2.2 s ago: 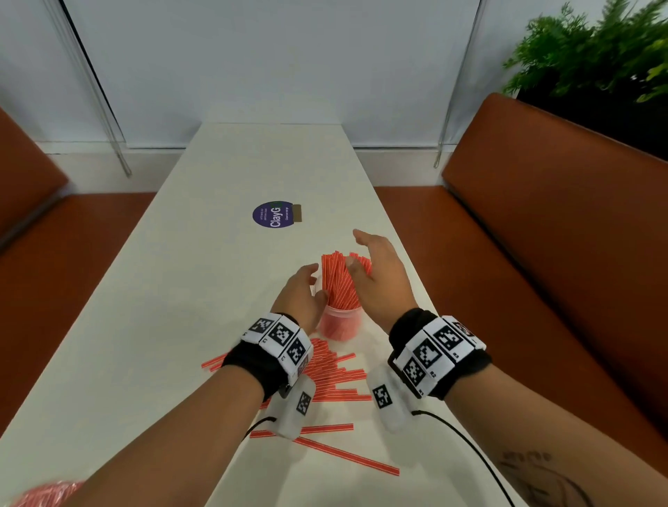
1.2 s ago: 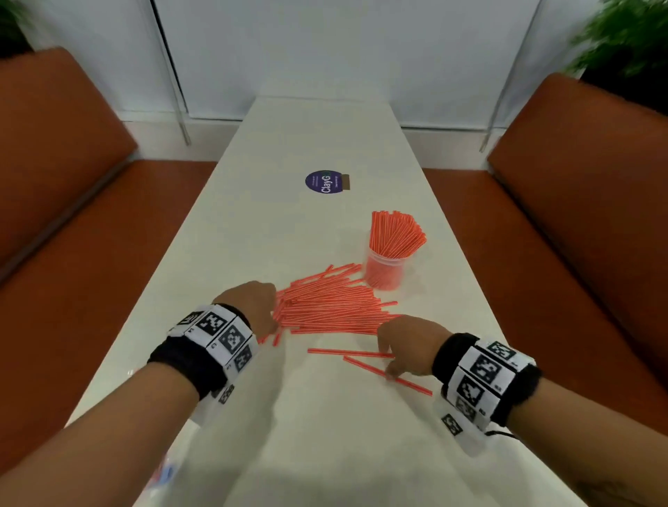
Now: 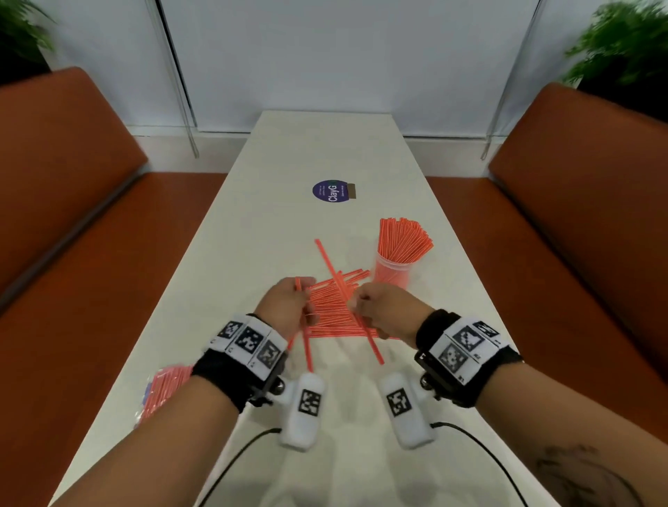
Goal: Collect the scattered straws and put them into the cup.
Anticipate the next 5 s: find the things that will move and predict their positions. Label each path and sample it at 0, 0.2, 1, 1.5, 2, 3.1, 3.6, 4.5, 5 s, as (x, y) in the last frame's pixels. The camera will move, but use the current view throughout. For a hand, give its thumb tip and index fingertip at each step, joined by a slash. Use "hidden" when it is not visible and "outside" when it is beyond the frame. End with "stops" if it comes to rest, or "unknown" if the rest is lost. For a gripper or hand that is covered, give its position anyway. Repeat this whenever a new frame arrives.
first bunch of orange straws: (332, 312) (336, 308) (288, 317) (278, 322) (327, 271) (349, 262) (355, 294) (397, 272) (420, 208)
left hand: (302, 299)/(317, 284) (328, 271)/(341, 276) (274, 268)/(287, 291) (276, 280)/(280, 301) (343, 255)/(352, 274) (344, 241)/(367, 256) (376, 269)/(368, 289) (407, 296)/(404, 258) (424, 241)/(428, 219)
right hand: (349, 303)/(357, 315) (338, 314)/(340, 329) (348, 327)/(343, 307) (349, 322)/(350, 314) (336, 288)/(335, 289) (369, 274)/(357, 259) (356, 217)/(349, 217) (397, 261)/(389, 262) (418, 192)/(413, 204)

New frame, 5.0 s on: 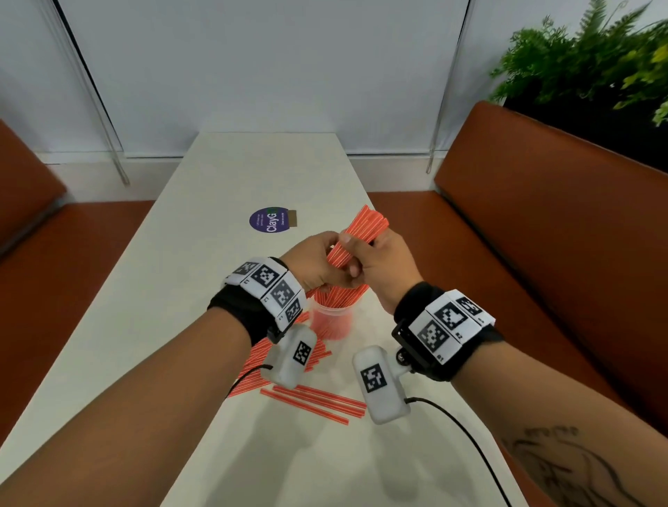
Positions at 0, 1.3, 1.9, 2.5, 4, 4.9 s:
first bunch of orange straws: (348, 251) (349, 283) hidden hidden hidden hidden
second bunch of orange straws: hidden hidden (273, 354) (280, 351) (251, 334) (164, 386)
left hand: (356, 286)/(357, 262) (338, 286)/(336, 248) (227, 391)/(224, 385) (260, 351)/(255, 326) (269, 322)/(269, 333) (182, 384)/(178, 376)
right hand: (343, 233)/(339, 246) (360, 291)/(354, 253) (298, 416)/(310, 383) (310, 404)/(307, 397) (289, 308)/(312, 325) (267, 360)/(275, 353)

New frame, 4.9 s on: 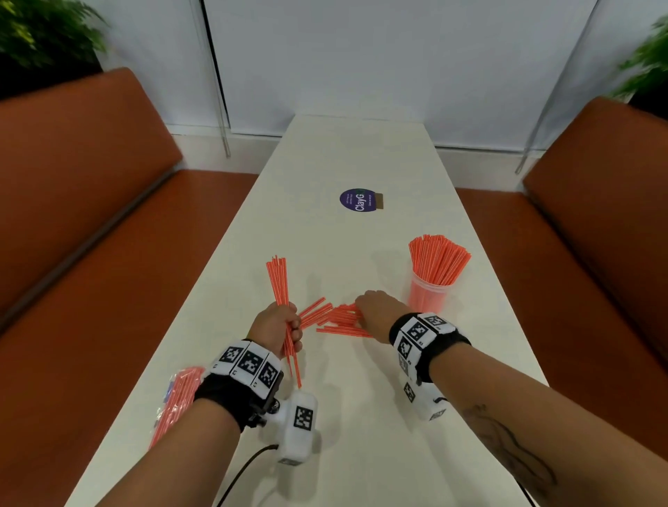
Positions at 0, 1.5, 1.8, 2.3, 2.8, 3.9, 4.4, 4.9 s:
second bunch of orange straws: (284, 316) (408, 258) (412, 221) (440, 232) (442, 254) hidden hidden hidden
left hand: (293, 320)/(293, 311) (415, 240)/(420, 257) (418, 208)/(425, 223) (447, 228)/(443, 234) (448, 260)/(429, 217) (362, 264)/(344, 260) (310, 328)/(293, 312) (324, 320)/(324, 319)
right hand: (356, 318)/(361, 314) (439, 237)/(445, 229) (480, 224)/(477, 214) (444, 286)/(440, 287) (445, 285)/(441, 286) (419, 270)/(418, 239) (354, 343)/(361, 314) (370, 336)/(365, 329)

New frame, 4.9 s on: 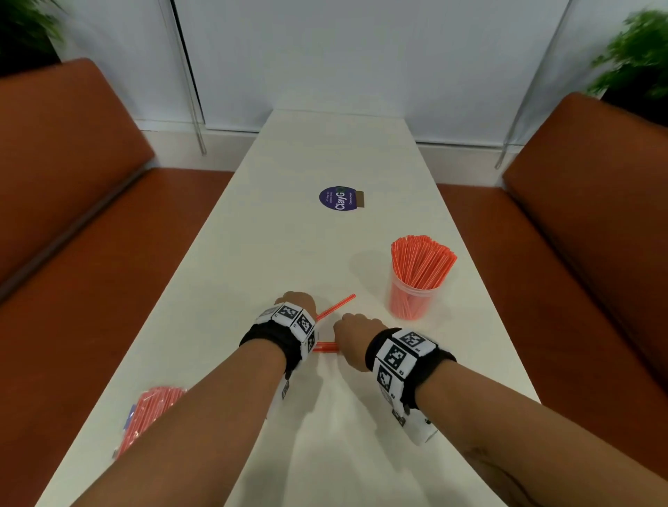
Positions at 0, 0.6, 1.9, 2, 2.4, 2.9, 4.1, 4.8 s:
thin bunch of orange straws: (320, 326) (317, 304) (402, 209) (415, 187) (437, 230) hidden hidden hidden
left hand: (303, 326)/(304, 326) (302, 313)/(300, 306) (399, 207)/(421, 205) (413, 195)/(436, 191) (436, 235)/(450, 232) (407, 228)/(412, 205) (398, 268)/(402, 230) (400, 249)/(398, 218)
right hand: (351, 342)/(346, 335) (371, 334)/(355, 316) (445, 240)/(454, 219) (458, 235)/(465, 220) (469, 262)/(473, 254) (459, 253)/(461, 214) (433, 270)/(426, 238) (437, 252)/(447, 218)

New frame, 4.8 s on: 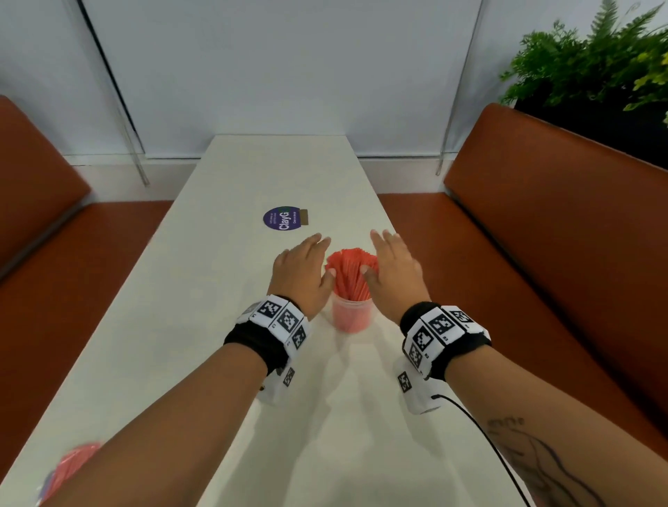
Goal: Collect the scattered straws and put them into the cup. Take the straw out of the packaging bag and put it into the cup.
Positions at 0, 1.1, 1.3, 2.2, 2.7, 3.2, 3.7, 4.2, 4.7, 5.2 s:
clear plastic packaging bag: (69, 467) outside outside (296, 381) (301, 391) (298, 414) (297, 417) (301, 404) (295, 416) (297, 424)
thick bundle of orange straws: (71, 466) outside (79, 487) (297, 371) (305, 373) (301, 395) (300, 374) (302, 374) (319, 340) (352, 303)
left hand: (330, 265)/(328, 235) (82, 504)/outside (115, 431)/(107, 448) (307, 358)/(323, 335) (311, 351)/(324, 343) (311, 365)/(321, 368) (313, 369)/(322, 368) (314, 356)/(323, 345) (326, 393)/(317, 371) (306, 392)/(290, 398)
right hand: (367, 264)/(374, 230) (122, 474)/(118, 432) (160, 404)/(141, 386) (320, 327)/(309, 304) (305, 345)/(305, 314) (301, 352)/(295, 345) (290, 369)/(294, 331) (288, 332)/(286, 349) (323, 297)/(319, 303) (359, 256)/(351, 264)

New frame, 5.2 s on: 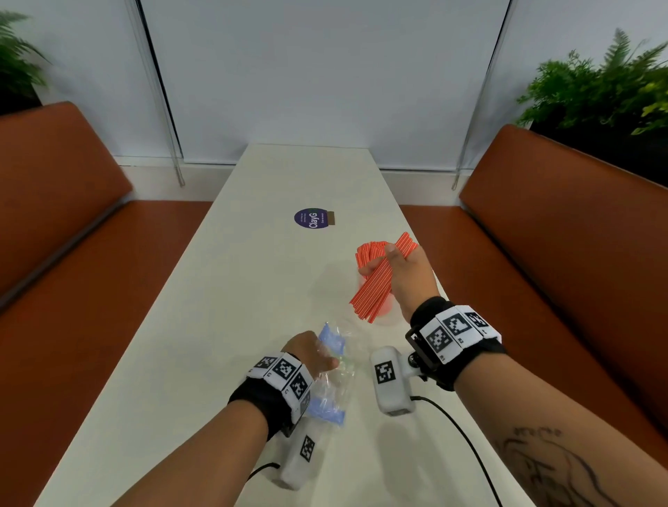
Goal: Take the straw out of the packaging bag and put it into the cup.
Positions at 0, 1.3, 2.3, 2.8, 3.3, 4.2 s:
clear plastic packaging bag: (333, 376) (315, 389) (315, 389) (315, 389) (315, 389) (238, 375)
thick bundle of orange straws: (383, 278) (374, 264) (388, 264) hidden hidden hidden
left hand: (337, 357)/(324, 361) (364, 265)/(358, 244) (371, 271)/(375, 233) (375, 273)/(387, 239) (338, 245)/(328, 216) (209, 375)/(223, 354)
right hand: (390, 241)/(382, 249) (373, 251)/(374, 248) (405, 255)/(408, 231) (395, 268)/(387, 237) (376, 260)/(387, 219) (263, 388)/(265, 368)

